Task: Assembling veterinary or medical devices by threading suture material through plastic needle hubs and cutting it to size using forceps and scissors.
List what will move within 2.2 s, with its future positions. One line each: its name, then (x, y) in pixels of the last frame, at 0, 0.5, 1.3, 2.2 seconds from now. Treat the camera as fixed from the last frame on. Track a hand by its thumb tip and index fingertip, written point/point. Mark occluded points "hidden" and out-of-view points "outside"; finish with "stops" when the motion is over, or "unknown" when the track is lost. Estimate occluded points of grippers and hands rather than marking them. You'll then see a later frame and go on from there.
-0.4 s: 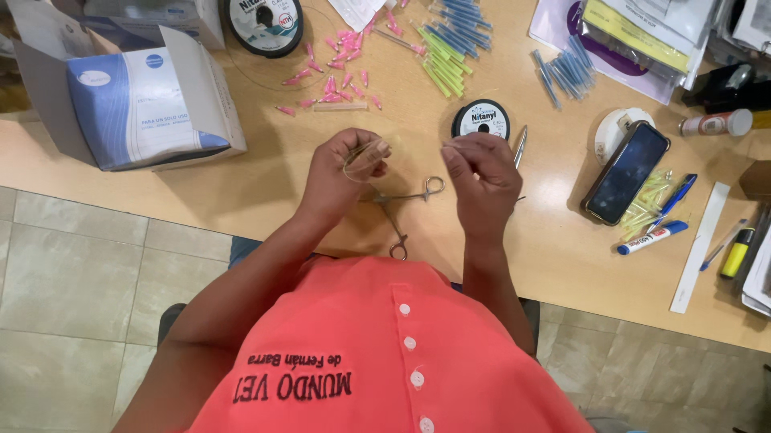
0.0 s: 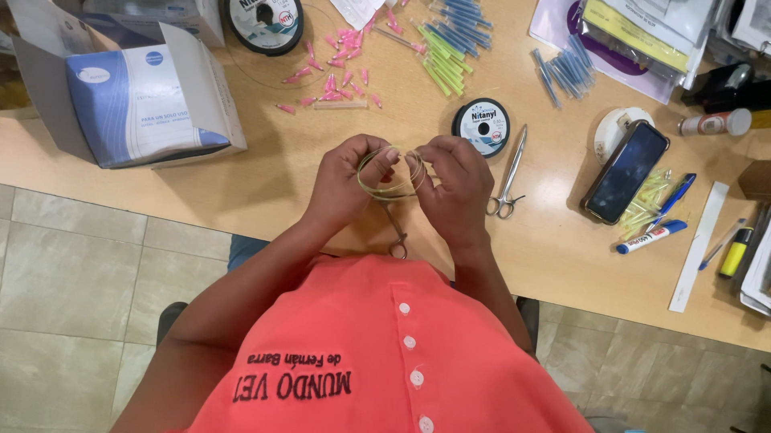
thin tan suture thread: (389, 180) (373, 152) (407, 115) (396, 184)
left hand: (393, 151)/(392, 155) (375, 141)/(377, 141) (302, 96)/(309, 94) (391, 150)/(395, 150)
right hand: (410, 149)/(417, 154) (436, 148)/(438, 148) (505, 138)/(505, 141) (416, 151)/(414, 151)

